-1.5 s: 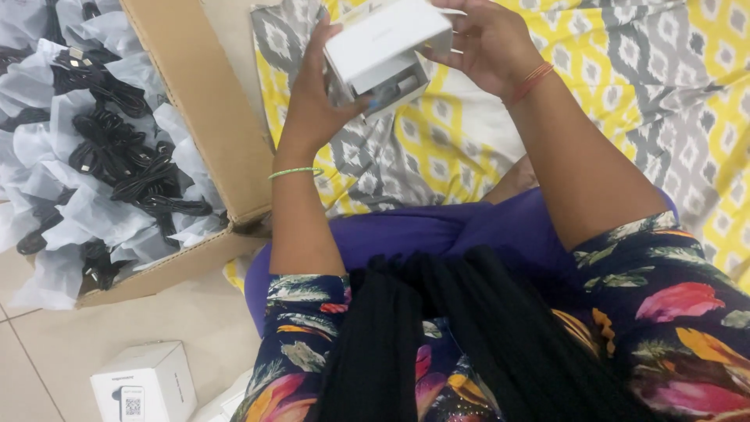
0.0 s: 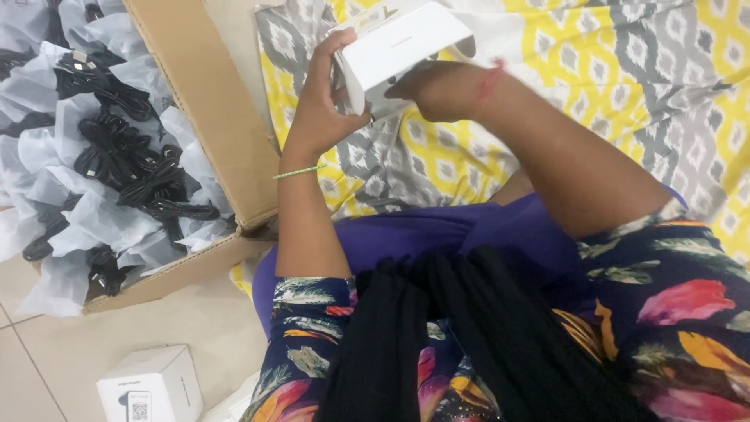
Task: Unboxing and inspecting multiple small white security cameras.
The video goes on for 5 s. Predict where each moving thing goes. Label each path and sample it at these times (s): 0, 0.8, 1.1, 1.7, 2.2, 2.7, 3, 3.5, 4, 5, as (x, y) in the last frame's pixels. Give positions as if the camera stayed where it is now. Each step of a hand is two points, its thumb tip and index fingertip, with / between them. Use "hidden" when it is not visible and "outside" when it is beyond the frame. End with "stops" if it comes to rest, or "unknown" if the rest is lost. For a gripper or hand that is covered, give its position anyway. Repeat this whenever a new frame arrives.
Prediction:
small white camera box: (396, 56) (369, 72) (379, 40) (386, 35) (382, 24) (378, 23) (386, 59) (437, 59) (718, 55) hidden
small white camera box: (150, 387) (150, 387) (150, 387) (150, 387) (150, 387) (150, 387) (150, 387) (150, 387) (160, 394) (167, 399)
left hand: (366, 108)/(349, 36) (365, 149)/(346, 72) (364, 110)/(325, 61) (349, 63)/(339, 46) (343, 70)/(332, 45) (355, 53)/(351, 31) (327, 58)/(331, 64) (411, 79)/(407, 65) (601, 70)/(600, 46) (166, 389)/(153, 419)
right hand: (418, 100)/(392, 96) (414, 119)/(397, 48) (421, 55)/(426, 13) (433, 2)/(437, 33) (435, 32)/(439, 30) (430, 17)/(419, 10) (428, 67)/(408, 2) (469, 36)/(451, 40) (700, 70)/(696, 79) (208, 344)/(182, 322)

